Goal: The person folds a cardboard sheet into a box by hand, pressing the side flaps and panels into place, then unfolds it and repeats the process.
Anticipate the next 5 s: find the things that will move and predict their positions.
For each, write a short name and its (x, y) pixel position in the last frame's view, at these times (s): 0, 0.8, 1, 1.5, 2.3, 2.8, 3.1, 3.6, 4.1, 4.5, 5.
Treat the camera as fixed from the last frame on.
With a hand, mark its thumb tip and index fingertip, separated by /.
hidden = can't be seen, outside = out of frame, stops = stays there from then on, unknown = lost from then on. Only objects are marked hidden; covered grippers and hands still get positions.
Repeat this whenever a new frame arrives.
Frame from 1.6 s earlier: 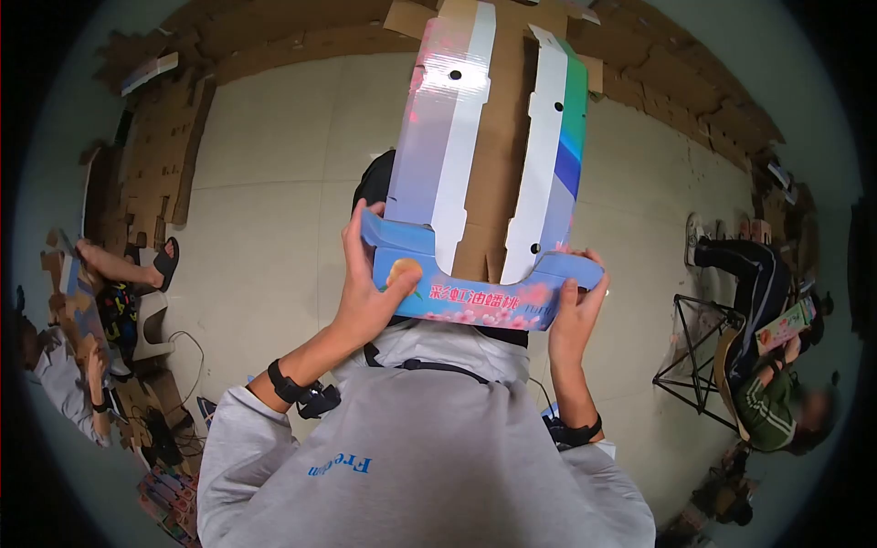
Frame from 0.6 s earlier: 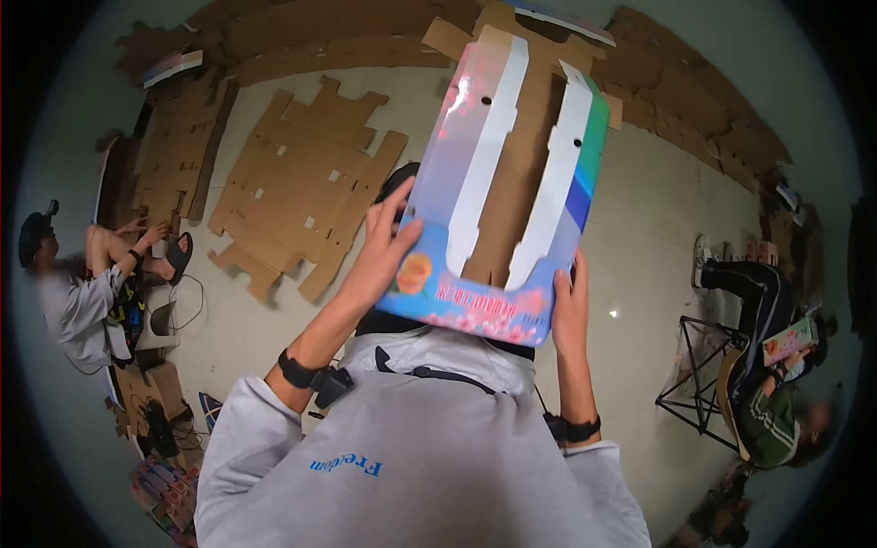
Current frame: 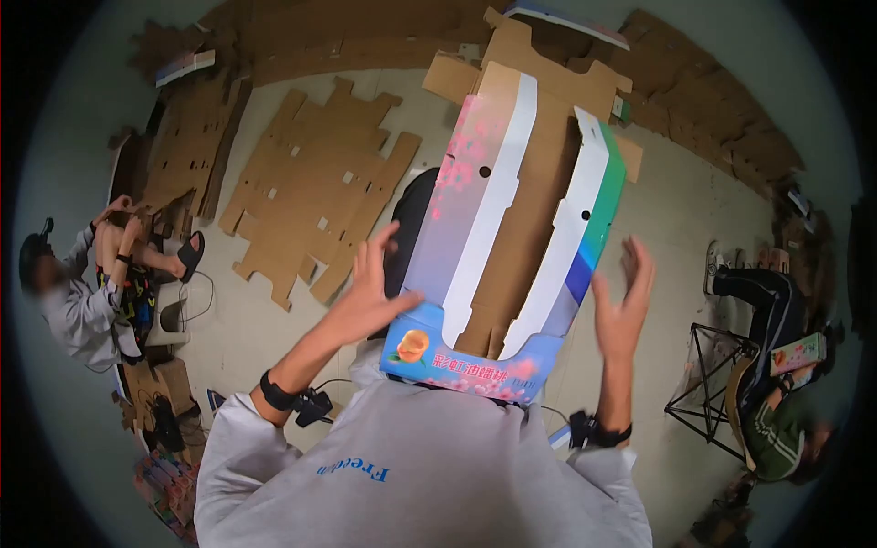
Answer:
colorful peach-print cardboard box: (510, 240) (497, 233) (493, 239) (502, 236) (495, 239) (494, 243) (492, 247) (491, 248) (511, 244) (575, 259) (566, 333)
left hand: (412, 291)/(396, 227) (490, 117)/(482, 104) (493, 121)/(484, 116) (427, 81)/(439, 81) (438, 104)/(461, 99) (427, 91)/(449, 95) (429, 78)/(447, 78) (457, 113)/(464, 92) (414, 257)/(424, 237) (415, 254)/(429, 243) (395, 260)/(408, 244)
right hand: (596, 274)/(630, 239) (547, 142)/(558, 138) (539, 137)/(549, 134) (596, 121)/(585, 117) (600, 144)/(577, 126) (596, 141)/(579, 138) (603, 141)/(587, 139) (576, 154)/(590, 131) (553, 297)/(580, 254) (619, 300)/(604, 291) (556, 360)/(545, 356)

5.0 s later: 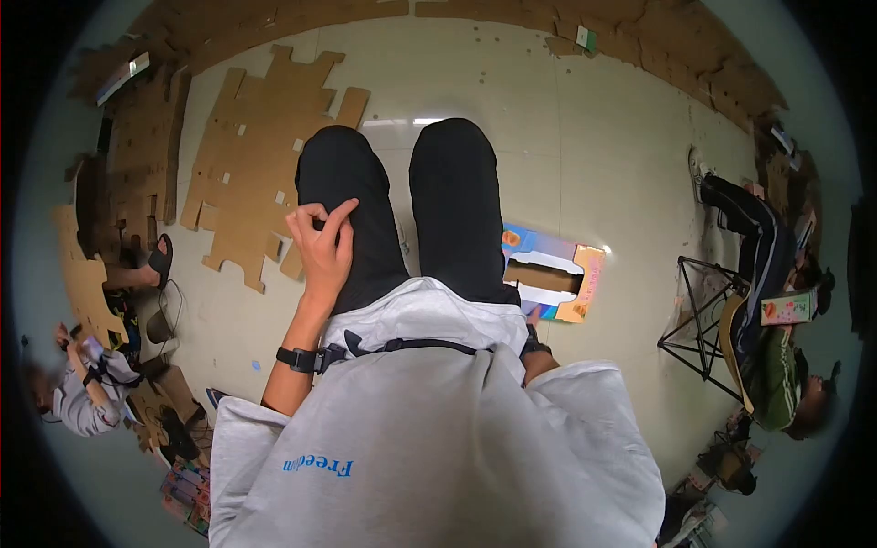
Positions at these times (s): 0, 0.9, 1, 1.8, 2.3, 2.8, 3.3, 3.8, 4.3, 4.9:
colorful peach-print cardboard box: (548, 274) (547, 259) (548, 259) (661, 282) stops
peach-print cardboard box blank: (270, 162) (270, 162) (270, 162) (270, 162) (260, 163) (250, 151) (298, 255) (413, 221) (419, 233) (414, 215)
left hand: (344, 222)/(354, 202) (341, 230)/(351, 207) (342, 231)/(352, 206) (301, 213)/(299, 194) (290, 249)/(295, 255) (265, 173)/(270, 187) (505, 256)/(542, 267) (512, 337)/(508, 341) (381, 332)/(372, 294) (358, 321)/(366, 310)
right hand: (541, 303)/(530, 301) (482, 290)/(470, 276) (482, 280)/(470, 265) (522, 188)/(513, 195) (524, 181)/(573, 160) (486, 230)/(516, 197) (419, 286)/(436, 233) (435, 294)/(441, 275) (464, 324)/(464, 308) (561, 285)/(586, 247)

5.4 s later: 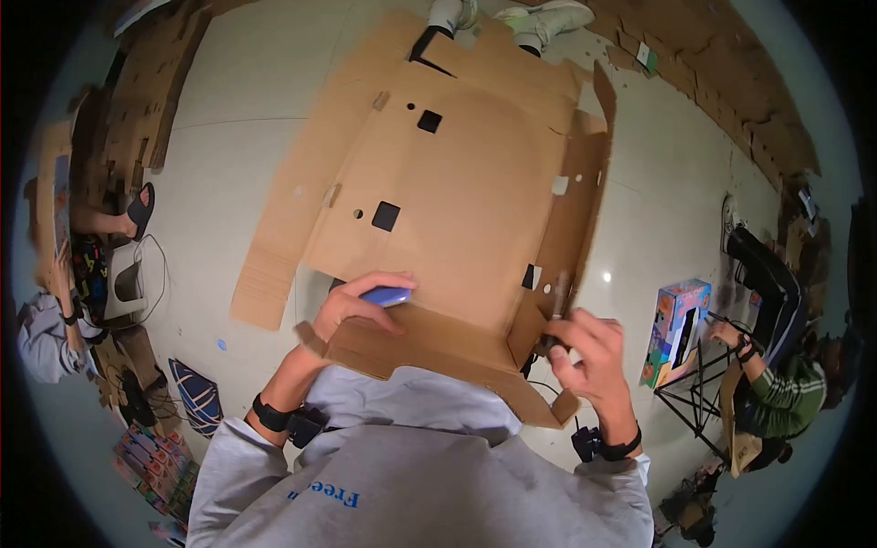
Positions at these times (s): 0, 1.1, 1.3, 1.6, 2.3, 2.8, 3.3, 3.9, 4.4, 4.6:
peach-print cardboard box blank: (459, 219) (425, 223) (427, 223) (458, 241) (463, 216) (462, 195) (461, 231) stops
left hand: (394, 335)/(401, 334) (265, 337)/(267, 279) (272, 299)/(269, 254) (361, 333)/(366, 308) (443, 331)/(495, 317) (454, 322)/(493, 303) (418, 200)/(460, 168) (489, 102)/(470, 81) (511, 166)/(525, 125) (516, 176)/(527, 140)
right hand: (547, 349)/(550, 327) (516, 285)/(542, 233) (513, 290)/(540, 235) (512, 295)/(545, 242) (523, 213)/(542, 188) (491, 114)/(511, 91) (523, 118)/(531, 106) (524, 110)/(526, 108) (544, 122)/(583, 150) (568, 118)/(565, 132)

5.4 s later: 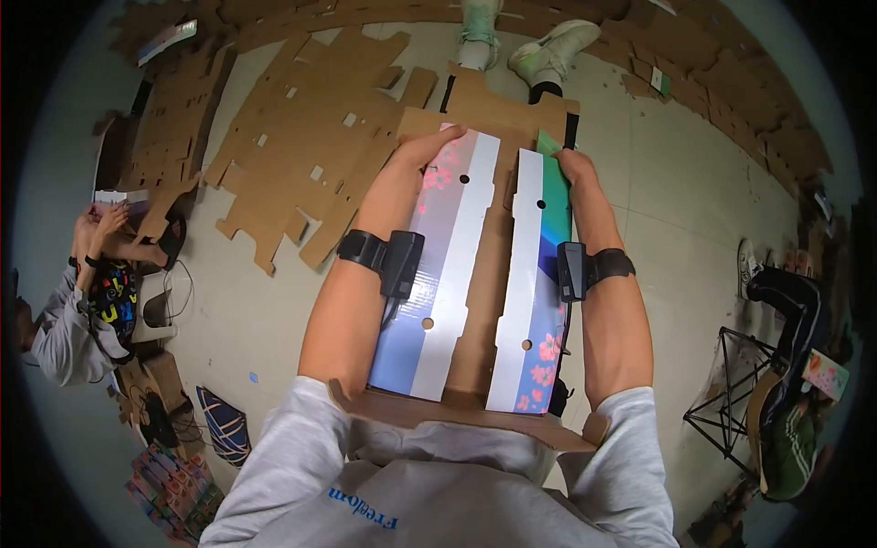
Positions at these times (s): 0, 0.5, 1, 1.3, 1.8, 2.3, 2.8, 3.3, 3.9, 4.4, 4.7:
left hand: (459, 130)/(447, 136) (467, 133)/(462, 125) (462, 133)/(450, 106) (432, 126)/(452, 115) (451, 142)/(460, 115) (459, 152)/(464, 135) (455, 154)/(445, 172) (451, 162)/(441, 172) (427, 213)/(455, 209) (397, 333)/(384, 284) (399, 314)/(396, 274)
right hand: (554, 156)/(551, 161) (557, 157)/(556, 158) (582, 153)/(570, 162) (592, 153)/(568, 154) (587, 174)/(564, 160) (593, 187)/(584, 177) (585, 188)/(589, 200) (587, 188)/(592, 207) (585, 210)/(593, 199) (583, 218)/(582, 212) (571, 211)/(573, 207)

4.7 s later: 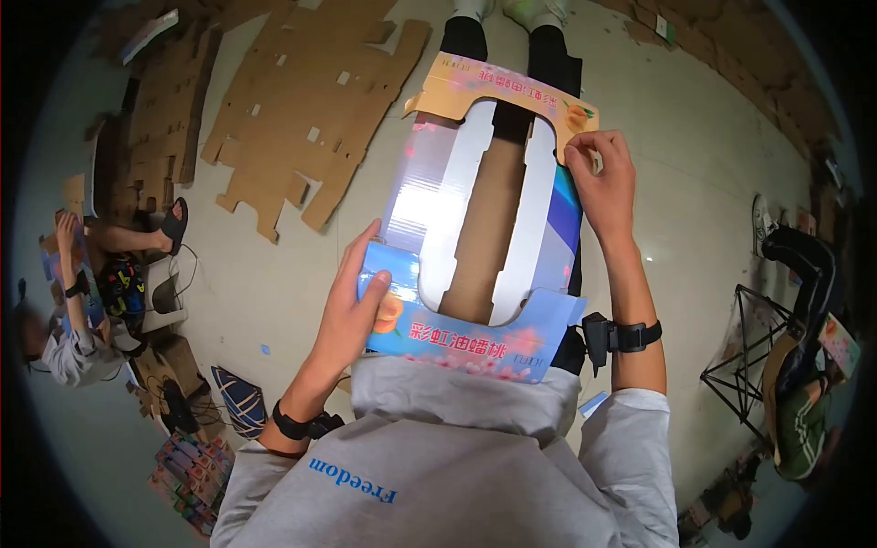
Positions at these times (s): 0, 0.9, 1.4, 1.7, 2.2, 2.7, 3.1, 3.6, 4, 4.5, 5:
left hand: (383, 274)/(380, 229) (505, 159)/(516, 90) (511, 198)/(511, 143) (510, 212)/(517, 155) (513, 219)/(524, 160) (509, 198)/(521, 151) (458, 124)/(480, 99) (472, 177)/(486, 131) (470, 176)/(483, 129) (473, 175)/(488, 130) (481, 178)/(492, 126)
right hand: (573, 150)/(575, 145) (567, 194)/(569, 172) (554, 309)/(574, 301) (574, 312)/(580, 310) (574, 303)/(575, 307) (540, 262)/(554, 236) (383, 289)/(391, 250) (374, 276)/(373, 260) (374, 275)/(373, 257) (380, 262)/(380, 247) (381, 276)/(377, 254)

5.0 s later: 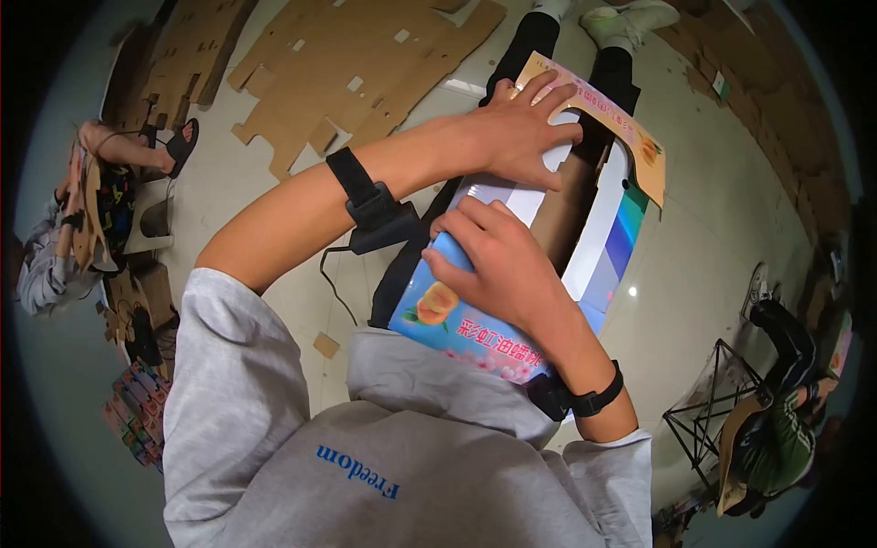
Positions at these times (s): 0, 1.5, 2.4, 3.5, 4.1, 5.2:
peach-print cardboard box blank: (537, 230) (541, 219) (551, 217) (534, 223) stops
left hand: (549, 183)/(570, 136) (425, 252)/(426, 236) (596, 168)/(601, 123) (605, 140)/(600, 153) (632, 167)/(620, 166) (640, 185)/(626, 160)
right hand: (437, 257)/(438, 233) (473, 227)/(471, 218) (683, 199)/(673, 184) (658, 195)/(659, 189) (645, 199)/(646, 218) (635, 181)/(660, 152)

